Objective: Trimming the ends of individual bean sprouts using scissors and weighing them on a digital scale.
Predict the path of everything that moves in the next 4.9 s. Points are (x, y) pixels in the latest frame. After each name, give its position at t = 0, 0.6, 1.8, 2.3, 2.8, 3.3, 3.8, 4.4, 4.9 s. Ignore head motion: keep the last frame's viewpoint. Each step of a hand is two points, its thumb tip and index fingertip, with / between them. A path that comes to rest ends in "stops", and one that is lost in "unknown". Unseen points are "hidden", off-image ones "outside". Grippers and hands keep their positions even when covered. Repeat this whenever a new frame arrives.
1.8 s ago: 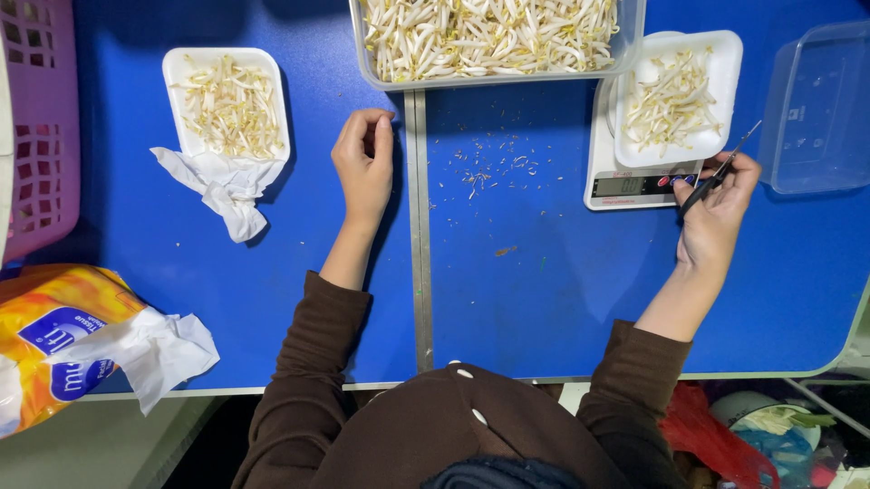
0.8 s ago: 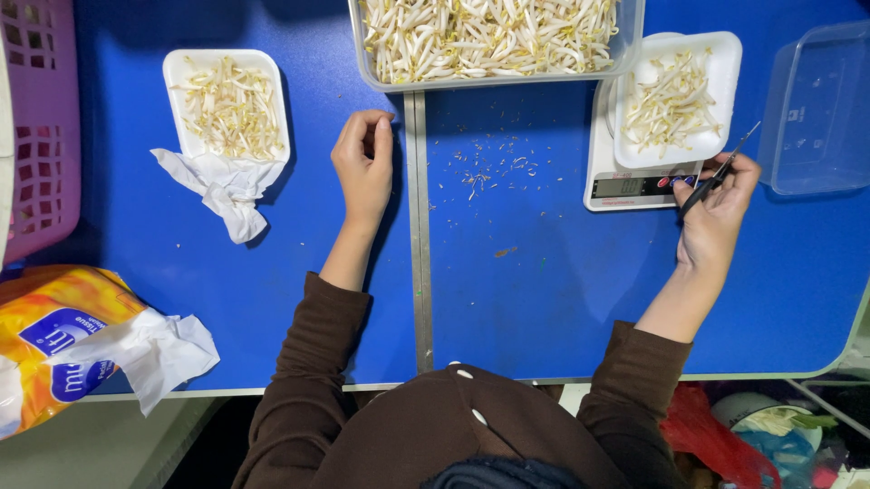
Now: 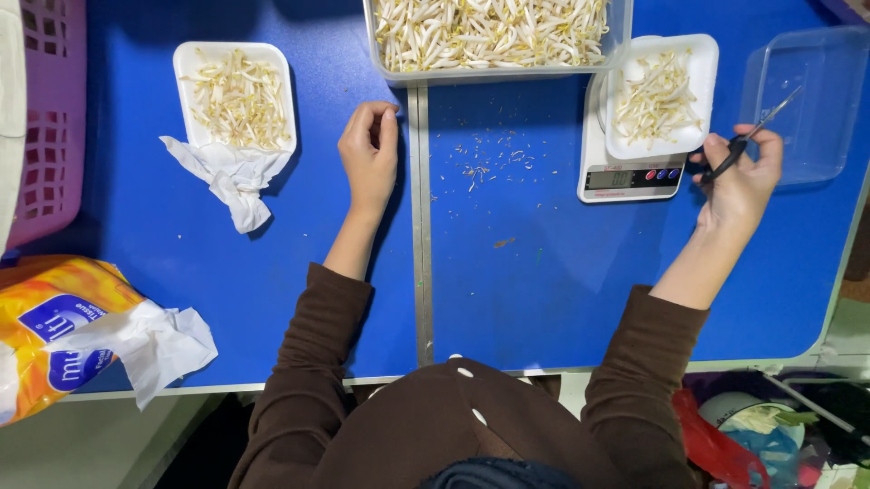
black-handled scissors: (744, 140) (747, 127) (753, 126) (757, 123) (752, 124) (745, 124) (744, 126) (740, 128) (747, 129)
white foam tray of bean sprouts: (661, 96) (664, 91) (678, 79) (679, 78) (675, 81) (669, 83) (668, 83) (660, 89) (659, 92)
right hand: (710, 136)/(739, 135) (710, 128)/(736, 122) (717, 122)/(745, 116) (719, 120)/(747, 117) (714, 121)/(744, 117) (707, 124)/(735, 118) (708, 123)/(735, 120) (704, 126)/(731, 121) (715, 123)/(738, 125)

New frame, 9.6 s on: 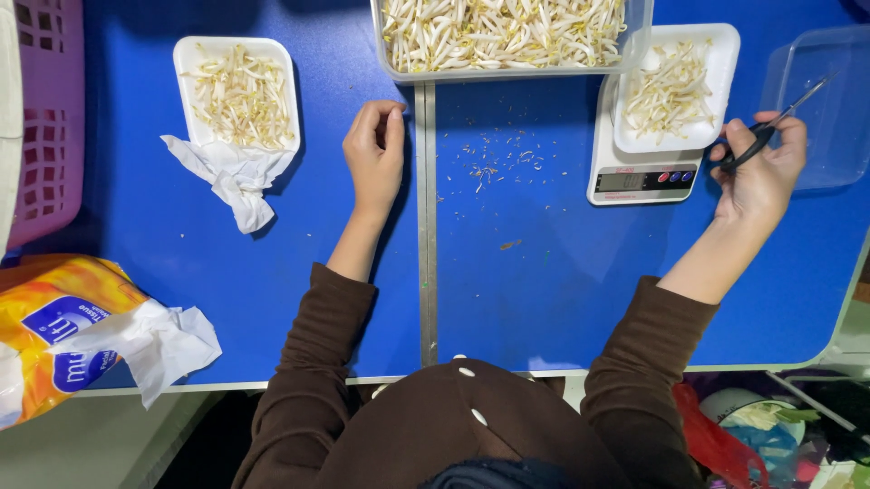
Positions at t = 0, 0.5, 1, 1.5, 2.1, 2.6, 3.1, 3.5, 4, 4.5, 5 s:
black-handled scissors: (768, 129) (766, 127) (775, 133) (721, 171) (717, 170) (713, 169) (712, 169) (768, 154) (758, 131) (754, 131) (768, 127)
right hand: (734, 123)/(760, 124) (732, 120)/(758, 122) (737, 128)/(776, 124) (684, 170)/(732, 156) (677, 175)/(729, 156) (676, 176)/(726, 158) (674, 177)/(725, 157) (729, 149)/(771, 149) (719, 131)/(752, 125) (713, 131)/(745, 126) (727, 130)/(758, 123)

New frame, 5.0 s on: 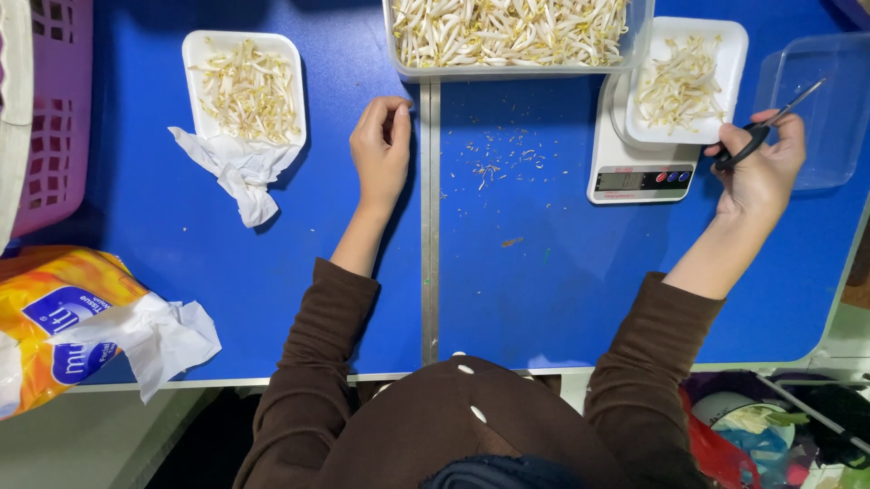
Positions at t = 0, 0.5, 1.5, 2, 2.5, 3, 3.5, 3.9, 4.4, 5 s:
black-handled scissors: (764, 126) (797, 127) (713, 171) (705, 179) (709, 174) (705, 170) stops
white foam tray of bean sprouts: (685, 82) (723, 71) (612, 139) (514, 150) (502, 150) stops
left hand: (401, 108)/(411, 115) (400, 109)/(412, 115) (463, 146)/(457, 125) (491, 176)/(480, 119) (480, 166)/(472, 107) (482, 167)/(477, 104) stops
right hand: (724, 130)/(754, 123) (756, 126)/(786, 121) (667, 174)/(703, 164) (670, 176)/(716, 163) stops

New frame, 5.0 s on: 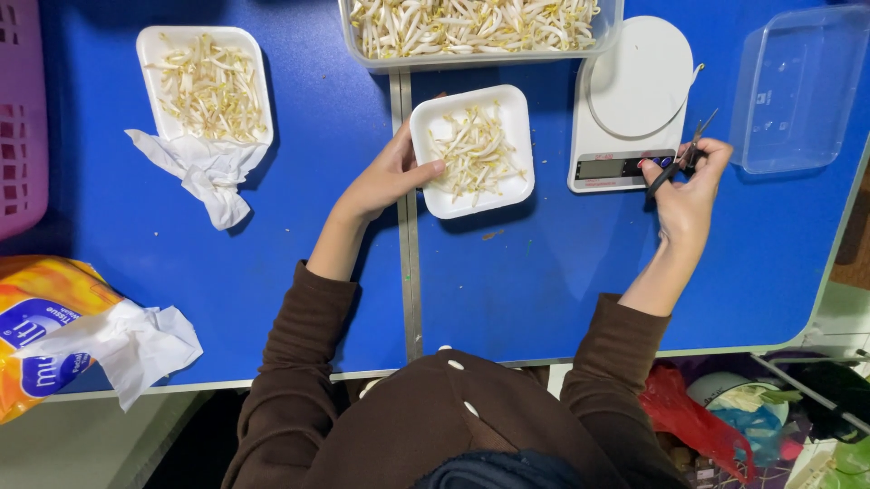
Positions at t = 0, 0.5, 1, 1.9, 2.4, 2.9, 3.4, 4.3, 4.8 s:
black-handled scissors: (681, 159) (681, 158) (681, 158) (683, 157) (687, 160) (567, 179) (550, 178) (745, 126) (729, 117)
white foam tray of bean sprouts: (472, 151) (472, 151) (472, 150) (471, 149) (472, 150) (472, 153) (472, 156) (677, 76) (660, 72)
left hand: (446, 166)/(443, 99) (447, 164)/(445, 100) (447, 164)/(445, 103) (447, 162)/(445, 100) (447, 163)/(445, 98) (458, 167)/(446, 93) (454, 170)/(448, 95) (433, 168)/(451, 119) (435, 164)/(451, 119)
right hand: (648, 164)/(692, 150) (647, 162)/(692, 150) (649, 164)/(692, 149) (648, 165)/(693, 148) (654, 163)/(698, 148) (529, 182)/(569, 162) (521, 178)/(550, 165) (708, 119)/(744, 123) (694, 110)/(728, 109)

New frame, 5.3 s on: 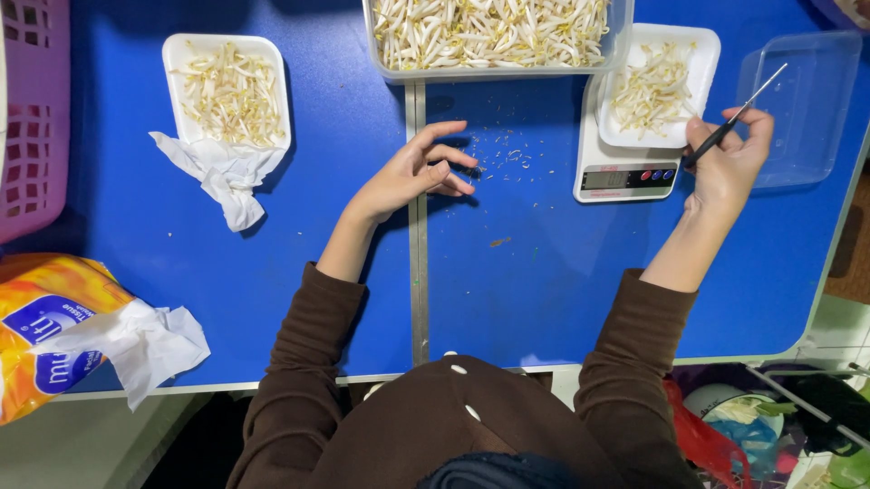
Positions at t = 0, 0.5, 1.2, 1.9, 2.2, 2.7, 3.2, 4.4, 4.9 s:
black-handled scissors: (727, 126) (763, 131) (765, 133) (431, 250) (390, 275) (392, 272) (420, 243) (471, 286) (440, 188)
left hand: (451, 167)/(466, 125) (451, 167)/(467, 127) (450, 168)/(465, 128) (452, 165)/(466, 128) (454, 166)/(466, 127) (452, 165)/(466, 129) (452, 163)/(466, 128) (355, 94)/(359, 120) (367, 98)/(370, 115)
right hand: (694, 121)/(728, 119) (729, 119)/(765, 126) (726, 122)/(763, 126) (403, 255)/(418, 232) (370, 289)/(377, 270) (371, 283)/(378, 265) (397, 249)/(406, 229) (477, 292)/(470, 275) (444, 210)/(439, 170)

